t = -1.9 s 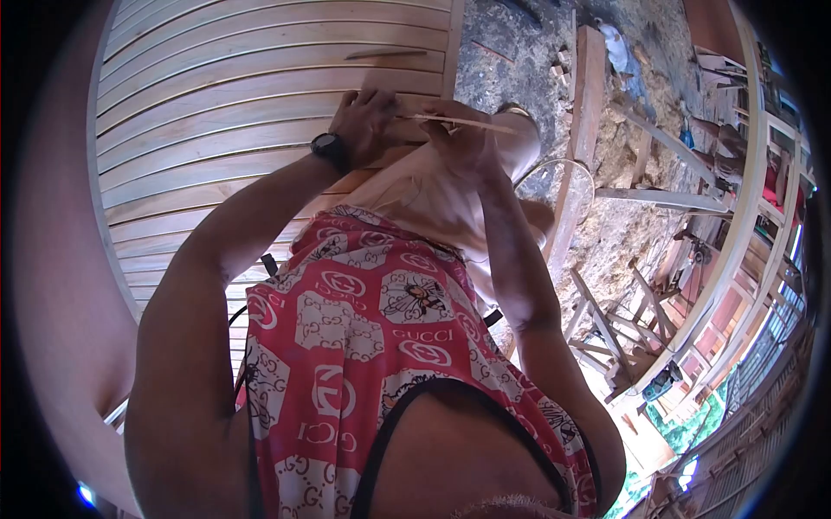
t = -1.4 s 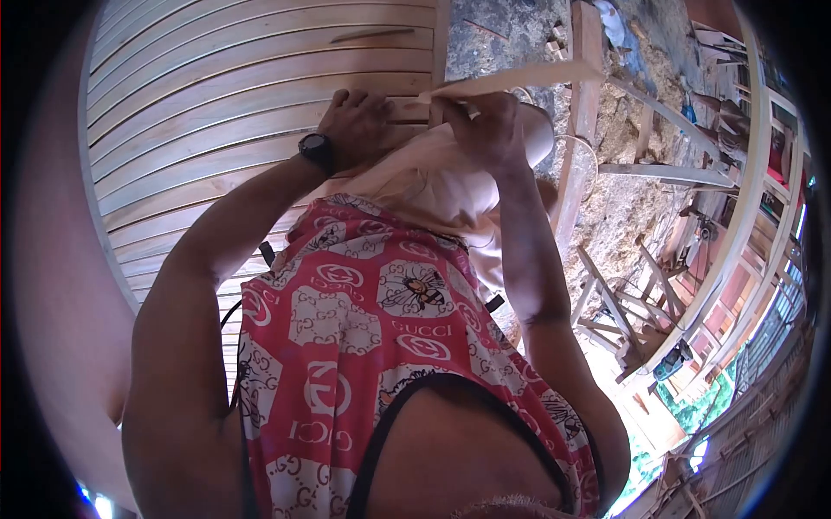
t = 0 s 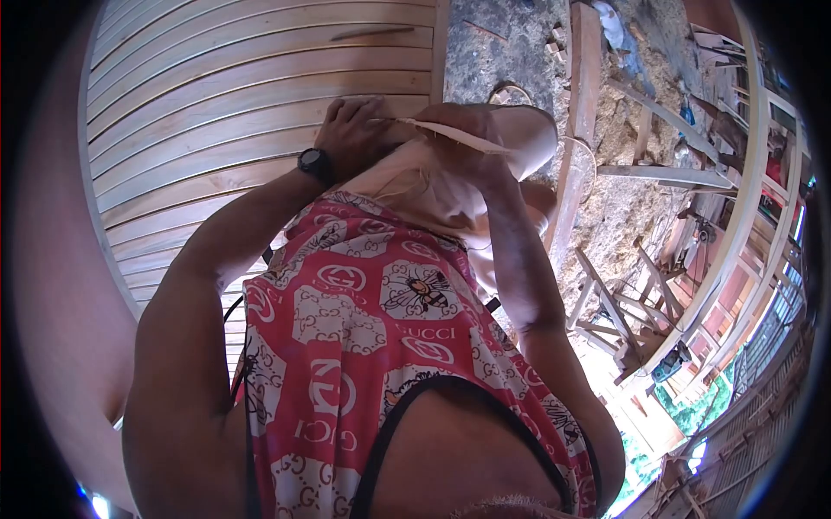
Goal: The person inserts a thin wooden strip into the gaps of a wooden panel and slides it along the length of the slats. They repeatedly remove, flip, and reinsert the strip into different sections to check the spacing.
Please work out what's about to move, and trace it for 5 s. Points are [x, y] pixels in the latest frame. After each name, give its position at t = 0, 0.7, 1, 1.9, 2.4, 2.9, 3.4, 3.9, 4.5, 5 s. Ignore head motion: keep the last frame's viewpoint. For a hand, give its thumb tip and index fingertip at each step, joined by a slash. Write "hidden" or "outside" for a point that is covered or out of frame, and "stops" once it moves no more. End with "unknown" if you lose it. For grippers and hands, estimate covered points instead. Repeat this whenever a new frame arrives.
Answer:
thin wooden strip: [457, 134] [552, 131] [593, 156] [629, 212] [560, 196] [462, 118] [445, 113] [440, 105] [445, 127] [446, 153]
left hand: [392, 145]/[389, 121] [390, 148]/[385, 124] [385, 144]/[374, 138] [365, 133]/[341, 125] [376, 132]/[356, 126] [375, 140]/[371, 135] [388, 164]/[374, 142] [386, 161]/[377, 141] [386, 175]/[383, 155] [386, 183]/[384, 155]
right hand: [429, 138]/[420, 116] [475, 117]/[482, 105] [528, 135]/[533, 121] [603, 218]/[603, 208] [510, 202]/[513, 195] [423, 154]/[424, 144] [415, 147]/[414, 138] [410, 145]/[412, 136] [420, 164]/[419, 156] [414, 176]/[409, 171]

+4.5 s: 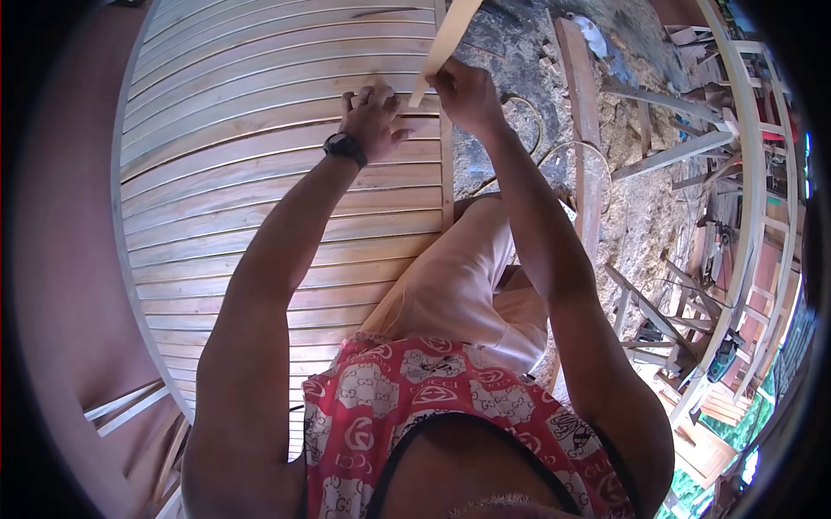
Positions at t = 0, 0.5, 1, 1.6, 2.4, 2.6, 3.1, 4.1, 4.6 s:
thin wooden strip: [448, 39] [454, 71] [447, 65] [444, 59] [461, 86] [453, 103] [452, 102] [460, 94] [455, 126]
left hand: [401, 124]/[398, 106] [402, 135]/[399, 107] [404, 134]/[399, 107] [404, 131]/[400, 107] [405, 154]/[402, 127] [406, 158]/[404, 131] [404, 157]/[404, 129] [398, 169]/[397, 150] [401, 180]/[403, 149]
right hand: [431, 75]/[429, 71] [428, 98]/[422, 93] [424, 99]/[420, 91] [421, 98]/[419, 91] [434, 119]/[431, 113] [428, 127]/[426, 121] [427, 127]/[423, 121] [435, 137]/[433, 130] [431, 152]/[425, 147]

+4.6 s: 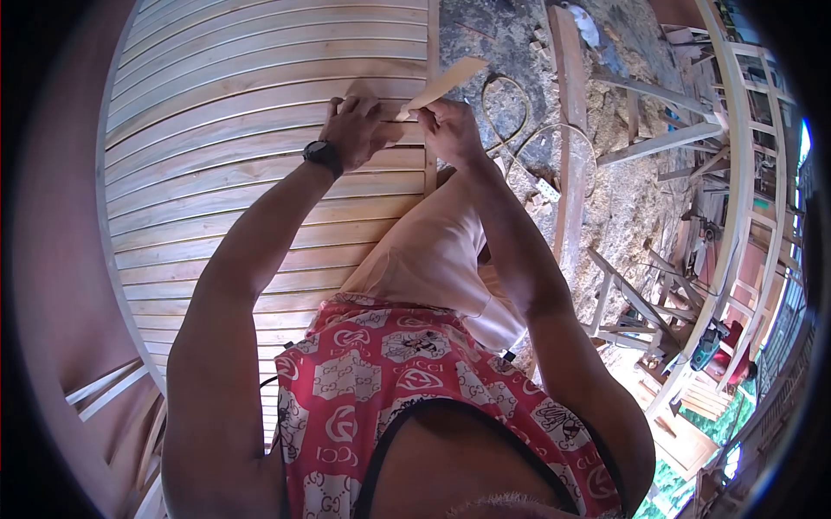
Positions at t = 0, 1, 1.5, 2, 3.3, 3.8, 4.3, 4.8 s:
thin wooden strip: [441, 86] [462, 94] [440, 124] [437, 122] [431, 105] [430, 106] [399, 129] [427, 92]
left hand: [385, 141]/[388, 111] [384, 141]/[382, 118] [379, 142]/[385, 129] [387, 167]/[384, 135] [387, 165]/[388, 132] [386, 166]/[390, 140] stops
right hand: [417, 110]/[411, 105] [426, 125]/[421, 120] [412, 141]/[409, 135] [406, 139]/[406, 134] [408, 135]/[402, 130] [408, 135]/[402, 130] [400, 148]/[401, 143] [420, 129]/[419, 121]

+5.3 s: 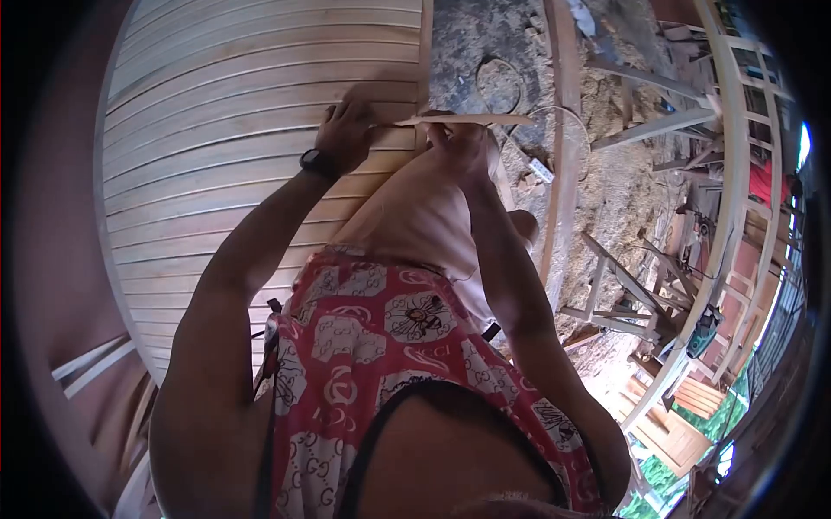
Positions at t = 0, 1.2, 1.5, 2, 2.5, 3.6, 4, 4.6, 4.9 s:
thin wooden strip: [467, 119] [440, 114] [471, 86] [439, 143] [437, 141] [461, 155] [473, 135] [454, 132] [510, 123]
left hand: [374, 130]/[379, 120] [380, 141]/[390, 133] [376, 157]/[380, 141] [374, 171]/[376, 138] [376, 167]/[380, 143] [377, 171]/[376, 140] [377, 174]/[375, 142] [377, 173]/[378, 143] [374, 179]/[377, 147]
right hand: [423, 123]/[423, 118] [407, 122]/[404, 113] [423, 111]/[420, 105] [408, 146]/[407, 140] [407, 146]/[406, 140] [422, 151]/[415, 138] [426, 120]/[417, 112] [411, 121]/[408, 116] [434, 130]/[435, 118]

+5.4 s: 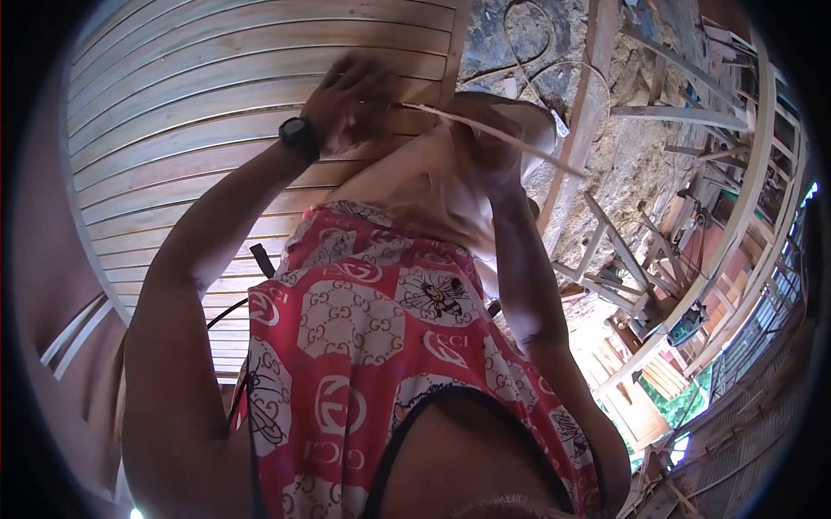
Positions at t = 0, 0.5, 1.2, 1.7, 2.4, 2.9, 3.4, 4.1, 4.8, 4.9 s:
thin wooden strip: [496, 134] [486, 130] [483, 129] [519, 133] [495, 138] [468, 112] [460, 110] [458, 113] [477, 118] [477, 119]
left hand: [372, 129]/[400, 94] [376, 124]/[402, 93] [369, 138]/[381, 110] [346, 148]/[370, 123] [354, 162]/[369, 124] [363, 149]/[374, 134] stops
right hand: [450, 118]/[447, 106] [446, 120]/[442, 113] [440, 120]/[448, 110] [462, 125]/[462, 111] [454, 144]/[459, 138] [438, 142]/[436, 140] [428, 144]/[425, 142] stops

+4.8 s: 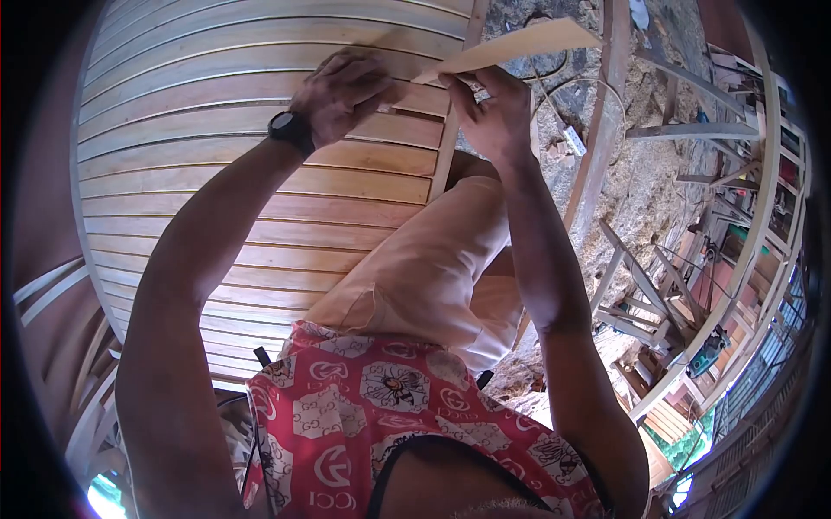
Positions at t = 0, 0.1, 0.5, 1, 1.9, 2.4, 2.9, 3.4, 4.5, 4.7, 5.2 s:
thin wooden strip: [506, 48] [506, 49] [521, 39] [501, 113] [501, 93] [504, 97] [506, 141] [491, 142] [511, 167] [482, 187] [481, 185]
left hand: [380, 98]/[389, 80] [380, 98]/[389, 79] [378, 98]/[387, 82] [377, 136]/[393, 101] [383, 129]/[393, 111] [385, 136]/[386, 129] [382, 165]/[396, 150] [384, 163]/[398, 150] [380, 192]/[386, 155] [376, 193]/[387, 154] [381, 189]/[393, 173]
right hand: [449, 77]/[448, 67] [449, 78]/[446, 67] [447, 72]/[446, 63] [442, 115]/[440, 108] [442, 108]/[439, 102] [442, 111]/[440, 102] [439, 148]/[439, 138] [429, 148]/[427, 140] [435, 179]/[433, 168] [423, 185]/[422, 178] [424, 179]/[425, 175]

